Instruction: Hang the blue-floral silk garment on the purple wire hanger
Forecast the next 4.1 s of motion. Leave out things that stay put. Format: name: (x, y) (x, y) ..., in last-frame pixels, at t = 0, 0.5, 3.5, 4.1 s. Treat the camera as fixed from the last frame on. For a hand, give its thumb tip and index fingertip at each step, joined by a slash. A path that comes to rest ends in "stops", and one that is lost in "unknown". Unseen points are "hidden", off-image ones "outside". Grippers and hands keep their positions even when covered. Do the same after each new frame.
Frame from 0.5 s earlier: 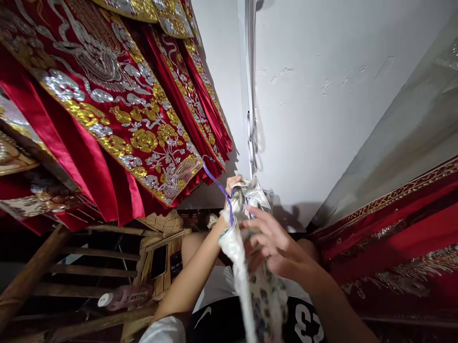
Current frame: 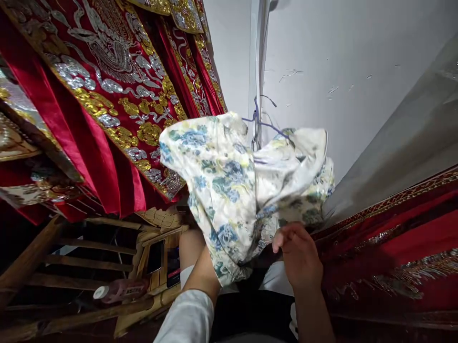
blue-floral silk garment: (248, 217) (245, 201) (258, 256) (240, 226)
right hand: (292, 232)/(281, 233) (255, 226)/(258, 235) (248, 233)/(242, 236) (265, 184)/(254, 164)

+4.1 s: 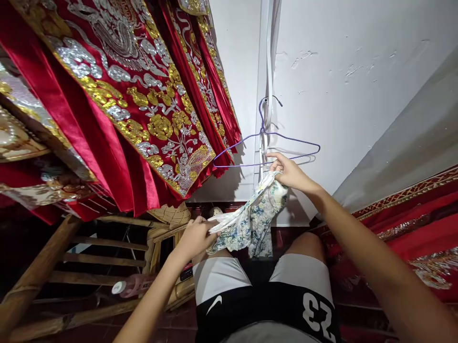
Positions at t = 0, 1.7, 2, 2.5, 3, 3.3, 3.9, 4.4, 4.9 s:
blue-floral silk garment: (252, 221) (274, 199) (279, 188) (225, 255) (255, 181) (262, 200) (259, 195) stops
purple wire hanger: (265, 145) (267, 144) (262, 128) (214, 201) (287, 131) (275, 145) stops
left hand: (218, 232)/(218, 228) (228, 157)/(225, 167) (232, 151)/(227, 158) (240, 157)/(249, 179) (236, 216)/(239, 209) (256, 231)/(251, 224) (270, 241)/(264, 232) stops
right hand: (276, 177)/(264, 157) (317, 171)/(300, 174) (348, 127)/(328, 126) (257, 217)/(254, 178) (296, 169)/(311, 140) (292, 200)/(292, 185) (278, 224)/(285, 230) (276, 225)/(275, 221) (275, 224)/(281, 235)

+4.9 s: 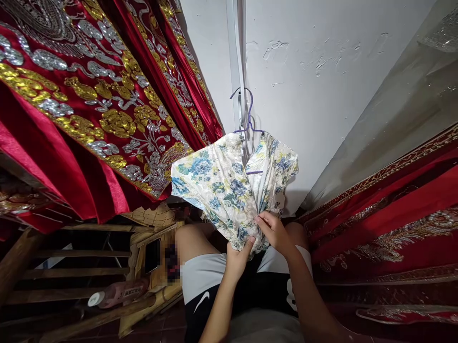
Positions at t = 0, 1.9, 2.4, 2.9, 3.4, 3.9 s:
blue-floral silk garment: (238, 191) (242, 181) (251, 193) (264, 221) (247, 216) (242, 203)
left hand: (253, 237)/(249, 227) (201, 131)/(203, 136) (211, 194)/(210, 190) (267, 206)/(269, 209) (237, 237)/(231, 243) (210, 197)/(202, 207)
right hand: (256, 218)/(262, 228) (248, 181)/(252, 188) (259, 204)/(263, 210) (275, 199)/(258, 206) (253, 186)/(253, 187) (276, 168)/(280, 172)

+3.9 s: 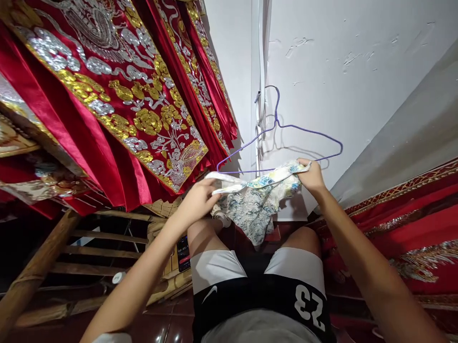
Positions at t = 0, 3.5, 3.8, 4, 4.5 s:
blue-floral silk garment: (255, 202) (251, 200) (245, 191) (246, 191) (254, 184)
purple wire hanger: (279, 146) hidden (258, 142) stops
right hand: (292, 170)/(295, 174) (273, 219)/(274, 228) (259, 221)/(262, 227) (264, 215)/(266, 223) (263, 219)/(265, 228)

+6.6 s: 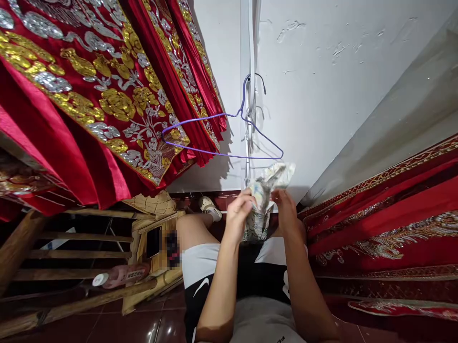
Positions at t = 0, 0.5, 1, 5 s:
blue-floral silk garment: (262, 198) (256, 218) (248, 199) (241, 177)
left hand: (251, 200)/(254, 206) (255, 204)/(260, 195) (223, 203)/(209, 210) (254, 213)/(250, 205)

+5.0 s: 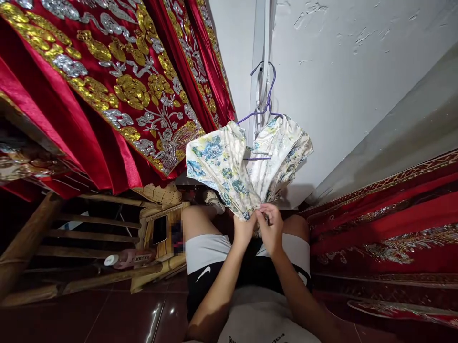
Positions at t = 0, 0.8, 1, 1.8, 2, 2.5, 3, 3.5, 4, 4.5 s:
blue-floral silk garment: (247, 171) (250, 173) (247, 175) (257, 171) (258, 172) (254, 162) (259, 181) (273, 219) (258, 196) (254, 189)
left hand: (258, 208)/(254, 200) (261, 216)/(257, 205) (246, 209)/(235, 201) (253, 218)/(254, 219) (249, 195)/(251, 192) (203, 114)/(211, 120) (221, 185)/(223, 182) (277, 205)/(282, 208) (239, 208)/(229, 215) (215, 170)/(215, 172)
right hand: (256, 213)/(258, 209) (259, 214)/(267, 224) (262, 213)/(263, 227) (283, 123)/(275, 141) (273, 131)/(266, 150) (258, 167)/(264, 179) (269, 206)/(273, 219) (279, 186)/(258, 198) (272, 159)/(267, 149) (296, 160)/(298, 166)

